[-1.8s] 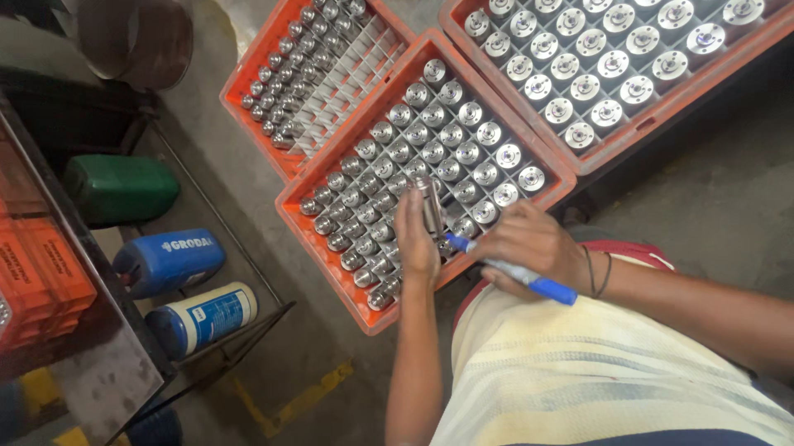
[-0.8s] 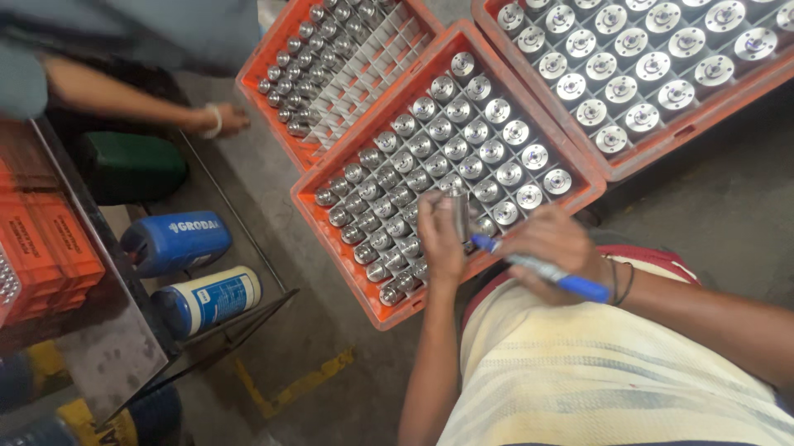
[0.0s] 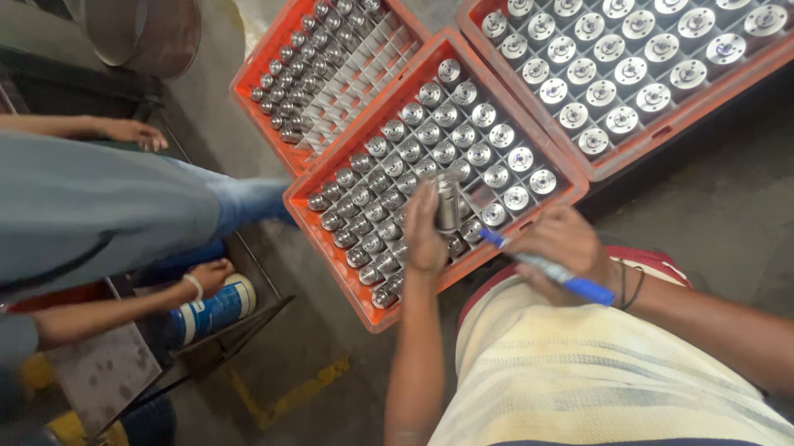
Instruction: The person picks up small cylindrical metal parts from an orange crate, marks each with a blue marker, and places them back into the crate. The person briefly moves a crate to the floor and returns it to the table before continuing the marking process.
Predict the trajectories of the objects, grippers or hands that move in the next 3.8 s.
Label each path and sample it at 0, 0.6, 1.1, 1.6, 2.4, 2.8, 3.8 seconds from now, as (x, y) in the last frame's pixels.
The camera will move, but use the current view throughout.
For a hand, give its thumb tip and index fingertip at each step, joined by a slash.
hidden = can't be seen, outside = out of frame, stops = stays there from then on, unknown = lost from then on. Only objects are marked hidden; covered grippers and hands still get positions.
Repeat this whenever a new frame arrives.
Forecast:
blue marker: (547, 268) (546, 267) (593, 230) (589, 231) (560, 274) (555, 270) (582, 243)
metal cylinder: (447, 204) (469, 213) (484, 185) (484, 183) (481, 191) stops
metal cylinder: (494, 214) (494, 214) (494, 214) (494, 214) (464, 210) (477, 215) (489, 221)
left hand: (441, 195)/(453, 184) (475, 191)/(469, 186) (487, 202)/(472, 178) (501, 180)/(482, 168) (449, 188)/(472, 178) (486, 192)/(481, 185) (490, 231)/(463, 227)
right hand: (520, 257)/(513, 241) (520, 262)/(511, 247) (559, 223)/(554, 207) (558, 226)/(552, 210) (536, 257)/(528, 243) (531, 262)/(524, 247) (551, 241)/(543, 222)

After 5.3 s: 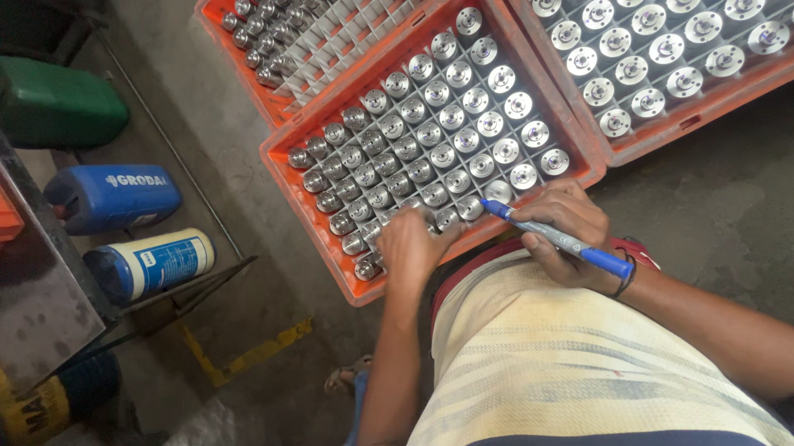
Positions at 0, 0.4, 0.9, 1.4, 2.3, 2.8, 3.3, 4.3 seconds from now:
blue marker: (557, 238) (521, 276) (517, 273) (539, 245) (537, 235) (535, 231) (495, 268) (527, 239)
metal cylinder: (447, 219) (423, 213) (436, 214) (439, 224) (450, 219) stops
metal cylinder: hidden hidden hidden hidden (429, 228) (410, 233) (419, 214) (430, 229)
left hand: (459, 221)/(431, 217) (404, 202)/(431, 187) (439, 196)/(432, 184) (419, 222)/(424, 210) (433, 211)/(416, 230) (416, 235)/(398, 224) (395, 197)/(424, 187) (424, 240)/(402, 232)
right hand: (526, 233)/(519, 215) (498, 260)/(489, 246) (489, 261)/(484, 248) (509, 243)/(501, 225) (507, 233)/(498, 219) (506, 230)/(496, 214) (471, 263)/(462, 250) (497, 240)/(487, 225)

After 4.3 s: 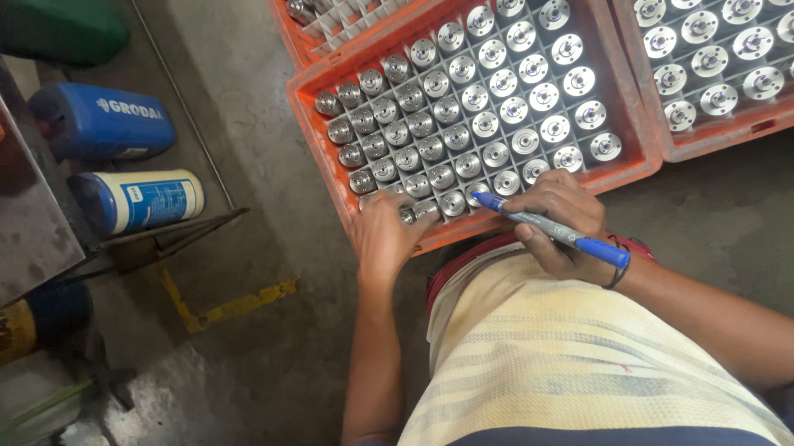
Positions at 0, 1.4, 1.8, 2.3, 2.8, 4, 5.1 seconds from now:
blue marker: (551, 228) (533, 236) (534, 234) (534, 229) (504, 273) (515, 241) (493, 272)
metal cylinder: (426, 211) (408, 213) (424, 213) stops
metal cylinder: hidden hidden hidden hidden hidden (385, 229) (407, 220)
left hand: (435, 215)/(413, 204) (418, 199)/(413, 192) (387, 200)/(389, 198) (418, 221)/(393, 205) (378, 196)/(404, 186) (383, 231)/(376, 222) (404, 204)/(403, 190)
right hand: (518, 224)/(512, 207) (500, 237)/(491, 222) (502, 230)/(495, 213) (501, 225)/(495, 210) (477, 259)/(468, 249) (484, 241)/(475, 224) (462, 267)/(458, 256)

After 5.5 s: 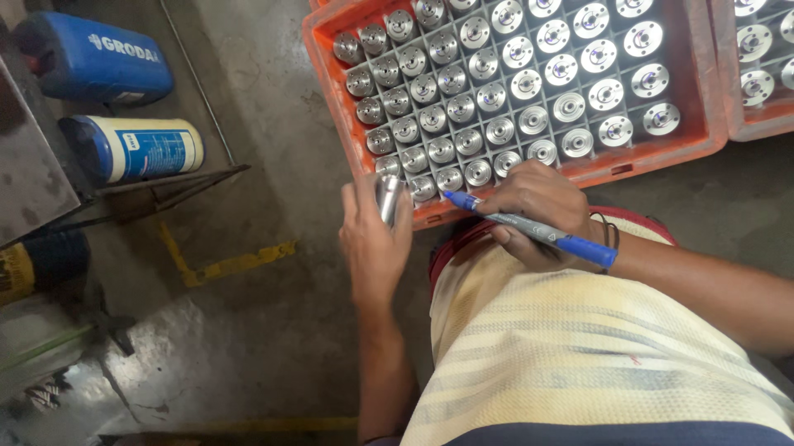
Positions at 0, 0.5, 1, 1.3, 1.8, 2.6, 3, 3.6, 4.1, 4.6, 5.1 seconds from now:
blue marker: (530, 227) (538, 219) (541, 216) (506, 250) (518, 233) (532, 212) (541, 208) (545, 210) (530, 216) (537, 210) (551, 204)
metal cylinder: (380, 141) (380, 141) (376, 141) (396, 170) (425, 174) (380, 142) stops
metal cylinder: (406, 130) (406, 130) (406, 130) (406, 130) (406, 130) (406, 130) (406, 130) (366, 137) (435, 159) (388, 143) (413, 130)
left hand: (403, 195)/(386, 179) (403, 218)/(387, 190) (381, 150)/(357, 133) (357, 150)/(391, 136) (424, 157)/(423, 142) (394, 167)/(355, 145) (395, 220)/(397, 189) (369, 143)/(367, 120) (419, 141)/(433, 124) (404, 144)/(390, 128) (422, 132)/(397, 117)
right hand: (494, 226)/(486, 210) (505, 218)/(497, 199) (508, 213)/(501, 195) (477, 237)/(474, 218) (482, 231)/(475, 217) (501, 209)/(495, 191) (510, 205)/(504, 185) (504, 210)/(500, 190) (483, 224)/(481, 208) (502, 208)/(495, 190) (515, 201)/(511, 182)

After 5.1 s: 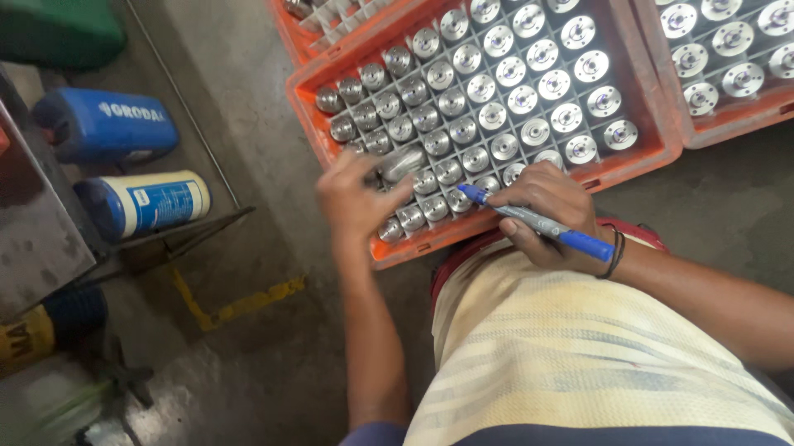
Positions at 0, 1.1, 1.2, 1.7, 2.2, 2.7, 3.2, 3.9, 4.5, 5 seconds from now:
blue marker: (536, 221) (536, 228) (537, 228) (551, 226) (537, 229) (554, 225) (576, 217) (541, 250) (579, 215) (571, 241)
metal cylinder: (437, 142) (437, 142) (437, 142) (404, 159) (442, 176) (424, 155) (442, 136) hidden hidden hidden
metal cylinder: (463, 130) (463, 130) (463, 130) (463, 130) (463, 130) (463, 130) (464, 147) (465, 167) (447, 135) hidden
metal cylinder: (493, 115) (493, 115) (493, 115) (493, 115) (493, 115) (493, 115) (493, 115) (493, 115) (493, 115) (461, 124)
left hand: (409, 164)/(384, 152) (417, 164)/(401, 150) (421, 167)/(404, 145) (400, 163)/(397, 145) (428, 157)/(445, 149) (440, 157)/(420, 139) (453, 140)/(428, 126) (465, 149)/(466, 136) (460, 141)/(441, 115) (447, 124)/(454, 100)
right hand: (502, 221)/(495, 203) (501, 227)/(493, 210) (506, 225)/(500, 205) (513, 225)/(507, 207) (491, 241)/(488, 224) (516, 222)/(512, 203) (540, 213)/(535, 193) (518, 233)/(514, 218) (543, 209)/(541, 188) (540, 223)/(538, 207)

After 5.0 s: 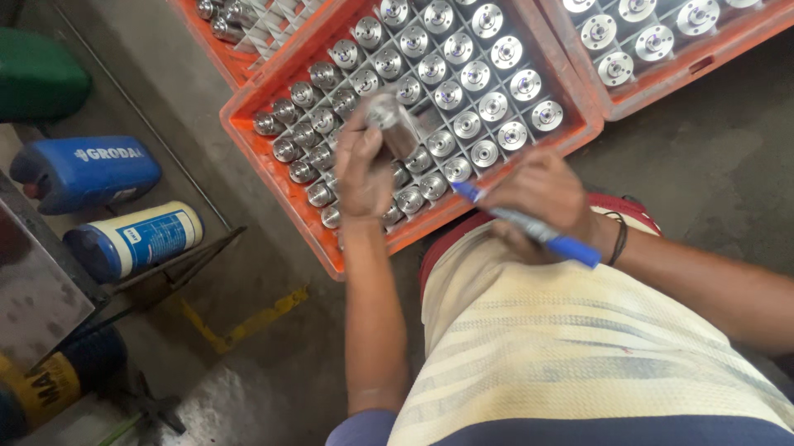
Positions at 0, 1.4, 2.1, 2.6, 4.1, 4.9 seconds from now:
blue marker: (526, 224) (562, 185) (543, 197) (559, 190) (522, 191) (543, 135)
metal cylinder: (448, 94) (447, 95) (452, 142) (441, 107) hidden hidden
metal cylinder: (432, 68) (432, 68) (432, 68) (432, 68) (443, 119) (410, 57)
left hand: (390, 126)/(395, 101) (463, 98)/(432, 86) (444, 116)/(453, 106) (457, 108)/(432, 84) (440, 101)/(444, 76) (430, 62)/(398, 49)
right hand: (495, 211)/(490, 195) (527, 180)/(523, 159) (505, 201)/(496, 185) (523, 185)/(517, 163) (498, 181)/(491, 164) (505, 134)/(500, 113)

